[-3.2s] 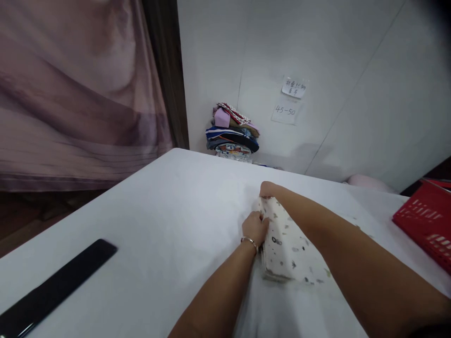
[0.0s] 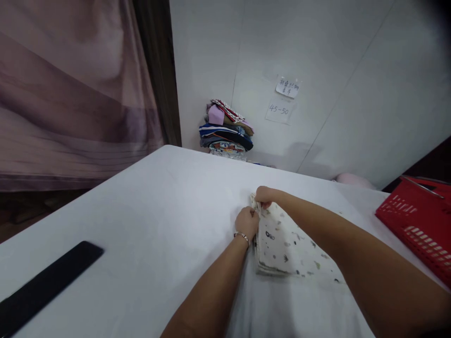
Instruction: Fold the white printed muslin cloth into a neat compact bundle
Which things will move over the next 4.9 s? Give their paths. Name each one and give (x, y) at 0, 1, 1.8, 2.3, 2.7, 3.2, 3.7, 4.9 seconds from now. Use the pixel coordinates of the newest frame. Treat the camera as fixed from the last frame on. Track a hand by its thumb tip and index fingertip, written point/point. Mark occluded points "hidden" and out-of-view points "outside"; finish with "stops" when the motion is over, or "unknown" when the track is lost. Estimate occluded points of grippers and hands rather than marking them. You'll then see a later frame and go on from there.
white printed muslin cloth: (296, 248) (306, 239) (304, 233) (311, 226) (330, 224) (337, 239) (351, 251) (346, 248)
left hand: (254, 213)/(256, 213) (256, 196)/(249, 189) (265, 199)/(259, 196) (279, 208)/(270, 208) (272, 211)/(268, 207) (275, 229)/(270, 220) (288, 244)/(283, 235) (301, 268)/(303, 266)
right hand: (256, 203)/(259, 207) (373, 244)/(372, 251) (365, 225)/(366, 220) (348, 214)/(346, 208) (329, 291)/(318, 263) (364, 316)/(339, 291) (371, 332)/(351, 305) (347, 312)/(343, 312)

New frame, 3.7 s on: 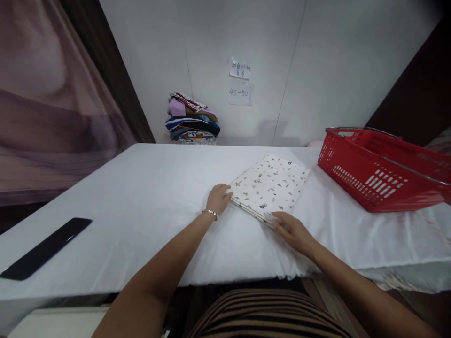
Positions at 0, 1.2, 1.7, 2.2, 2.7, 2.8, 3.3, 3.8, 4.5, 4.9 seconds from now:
left hand: (233, 193)/(232, 189) (243, 205)/(246, 205) (241, 205)/(245, 204) (241, 202)/(246, 201) (242, 201)/(246, 202) (243, 204)/(248, 206) (252, 207)/(250, 210) (254, 207)/(252, 211) (252, 211)/(253, 212) (254, 213)/(254, 215)
right hand: (277, 225)/(270, 216) (268, 221)/(268, 223) (274, 220)/(267, 219) (269, 220)/(268, 218) (271, 217)/(263, 213) (270, 218)/(264, 215) (272, 216)/(264, 210) (272, 214)/(265, 208) (268, 218)/(265, 214) (269, 218)/(266, 217)

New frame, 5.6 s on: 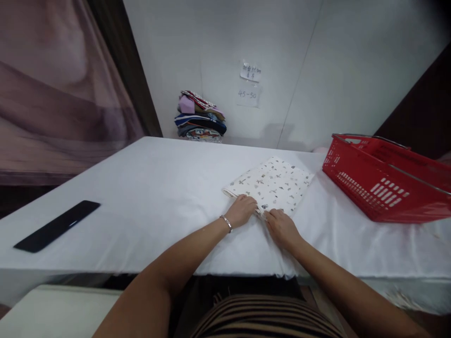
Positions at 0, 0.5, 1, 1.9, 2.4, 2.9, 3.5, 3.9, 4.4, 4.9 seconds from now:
left hand: (255, 209)/(256, 210) (255, 210)/(256, 211) (249, 206)/(250, 208) (229, 192)/(233, 194) stops
right hand: (267, 220)/(265, 218) (268, 218)/(264, 214) (271, 219)/(265, 216) (270, 220)/(261, 208) (270, 220)/(261, 209) (270, 219)/(262, 209) (270, 220)/(261, 210) (253, 214)/(250, 204) (243, 203)/(243, 204) (250, 187)/(251, 180)

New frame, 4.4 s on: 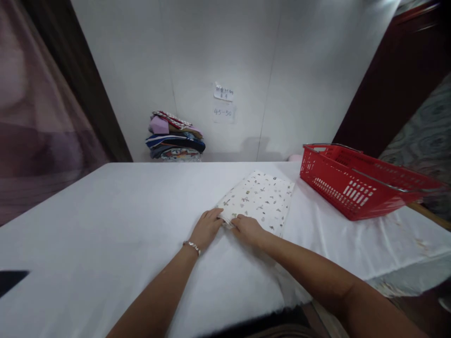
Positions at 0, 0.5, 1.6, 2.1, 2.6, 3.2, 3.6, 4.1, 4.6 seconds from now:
white printed muslin cloth: (258, 202) (258, 206) (252, 206) (251, 212) (252, 205) (257, 205) (258, 201) stops
right hand: (233, 229)/(233, 229) (238, 208)/(238, 199) (243, 181)/(245, 177) (245, 179)/(248, 174) (252, 180)/(255, 175) (259, 198)/(258, 191) (241, 222)/(240, 218) (234, 222)/(236, 226) (235, 220)/(234, 225)

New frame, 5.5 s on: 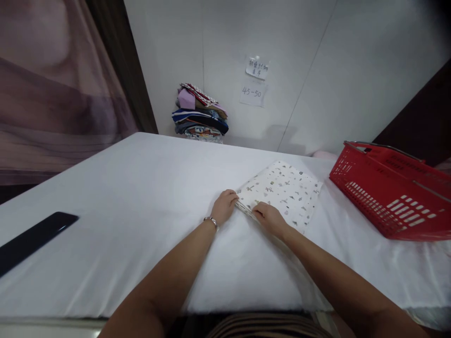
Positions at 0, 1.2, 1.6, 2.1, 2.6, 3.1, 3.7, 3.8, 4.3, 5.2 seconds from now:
left hand: (235, 199)/(240, 200) (235, 200)/(240, 200) (236, 200)/(239, 201) (235, 205)/(241, 204) (236, 202)/(240, 203) (231, 200)/(233, 195) (231, 199)/(234, 196) (231, 199)/(233, 196) (237, 201)/(239, 201) (236, 200)/(238, 201)
right hand: (255, 211)/(252, 216) (253, 211)/(252, 215) (252, 208)/(252, 212) (252, 207)/(251, 210) (248, 208)/(249, 211) (248, 206)/(248, 209) (242, 200)/(239, 198) (243, 199)/(238, 195) stops

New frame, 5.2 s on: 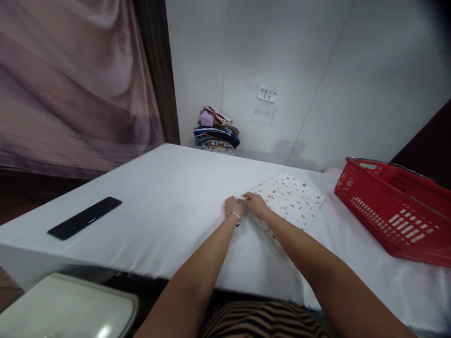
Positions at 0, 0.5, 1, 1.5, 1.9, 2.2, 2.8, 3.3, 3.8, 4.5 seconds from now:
right hand: (248, 200)/(243, 198) (252, 201)/(247, 201) (256, 207)/(252, 203) (256, 207)/(252, 203) (254, 211)/(252, 208) (259, 221)/(255, 216) (258, 220)/(255, 220) (253, 209)/(253, 214) (251, 208)/(251, 214) (249, 212)/(251, 214)

